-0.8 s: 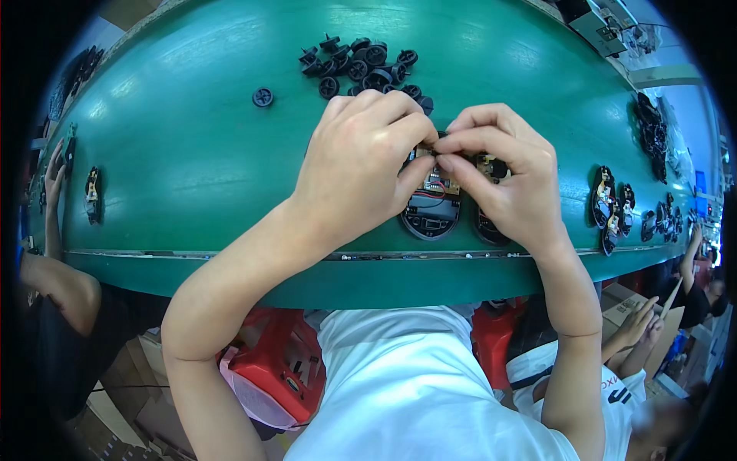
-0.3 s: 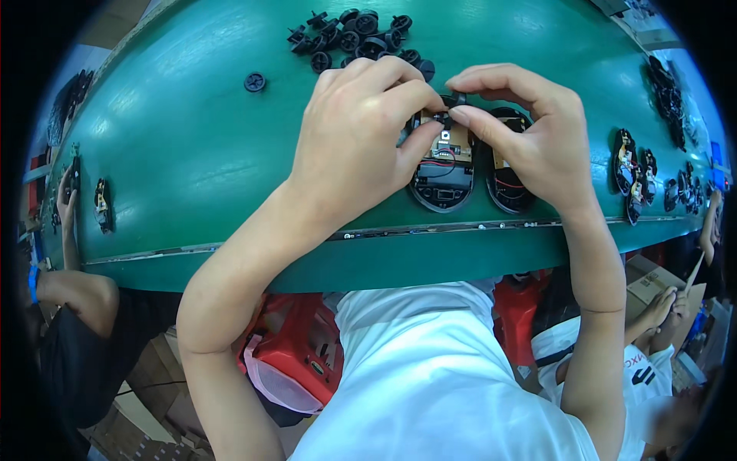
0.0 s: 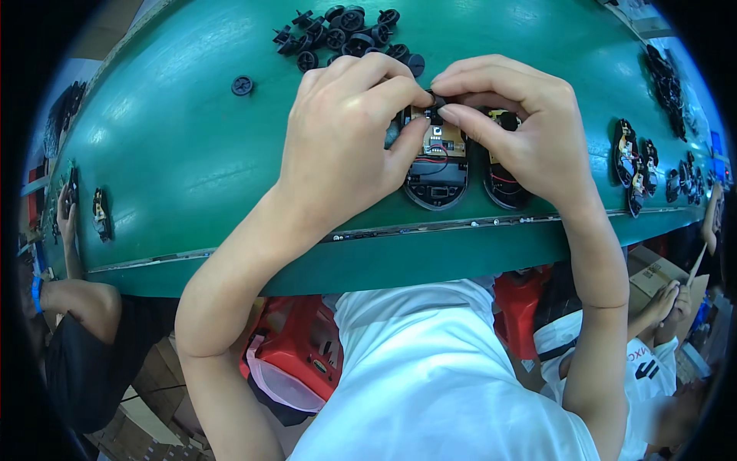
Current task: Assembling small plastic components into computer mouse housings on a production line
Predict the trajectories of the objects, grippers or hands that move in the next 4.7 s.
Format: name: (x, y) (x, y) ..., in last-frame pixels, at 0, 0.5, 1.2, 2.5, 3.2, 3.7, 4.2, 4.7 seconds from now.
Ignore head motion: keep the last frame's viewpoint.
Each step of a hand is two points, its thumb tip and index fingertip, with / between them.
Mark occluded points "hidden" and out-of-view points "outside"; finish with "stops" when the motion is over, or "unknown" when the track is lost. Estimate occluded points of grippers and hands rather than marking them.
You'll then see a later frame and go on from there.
black scroll wheel: (436, 108) (443, 111) (469, 109) (470, 126) stops
open black mouse base with red wire loop: hidden hidden hidden (376, 163) (395, 170) (409, 172) (418, 177) (418, 177)
black scroll wheel: hidden hidden hidden (405, 100) (405, 100) (429, 87) (418, 139) (421, 137)
left hand: (412, 124)/(415, 102) (419, 122)/(423, 104) (435, 112)/(434, 102) (367, 94)/(381, 73) (377, 148)/(381, 121) (378, 141)/(383, 110) (388, 144)/(390, 127) (396, 131)/(392, 118)
right hand: (449, 110)/(445, 89) (461, 122)/(455, 97) (481, 122)/(477, 94) (490, 130)/(492, 96) (531, 108)/(537, 89) (436, 102)/(429, 76) (433, 155)/(434, 126) (430, 132)/(441, 111)

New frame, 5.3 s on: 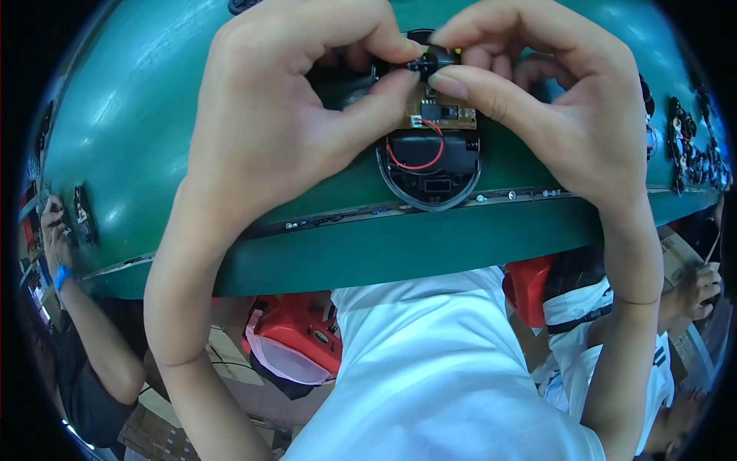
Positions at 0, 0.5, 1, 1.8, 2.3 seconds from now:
open black mouse base with red wire loop: (430, 124) (430, 124) (506, 147) (590, 113) (638, 96)
black scroll wheel: (435, 63) (449, 66) hidden hidden (642, 76)
open black mouse base with circuit board: (84, 214) (84, 214) (84, 214) (180, 165) (329, 113)
left hand: (401, 74)/(381, 58) (404, 75)/(417, 48) (382, 56)/(402, 31) (233, 187)/(179, 135) (281, 125)/(260, 79)
right hand: (451, 75)/(462, 53) (469, 73)/(475, 50) (483, 180)/(475, 120) (549, 80)/(545, 46) (426, 110)/(404, 75)

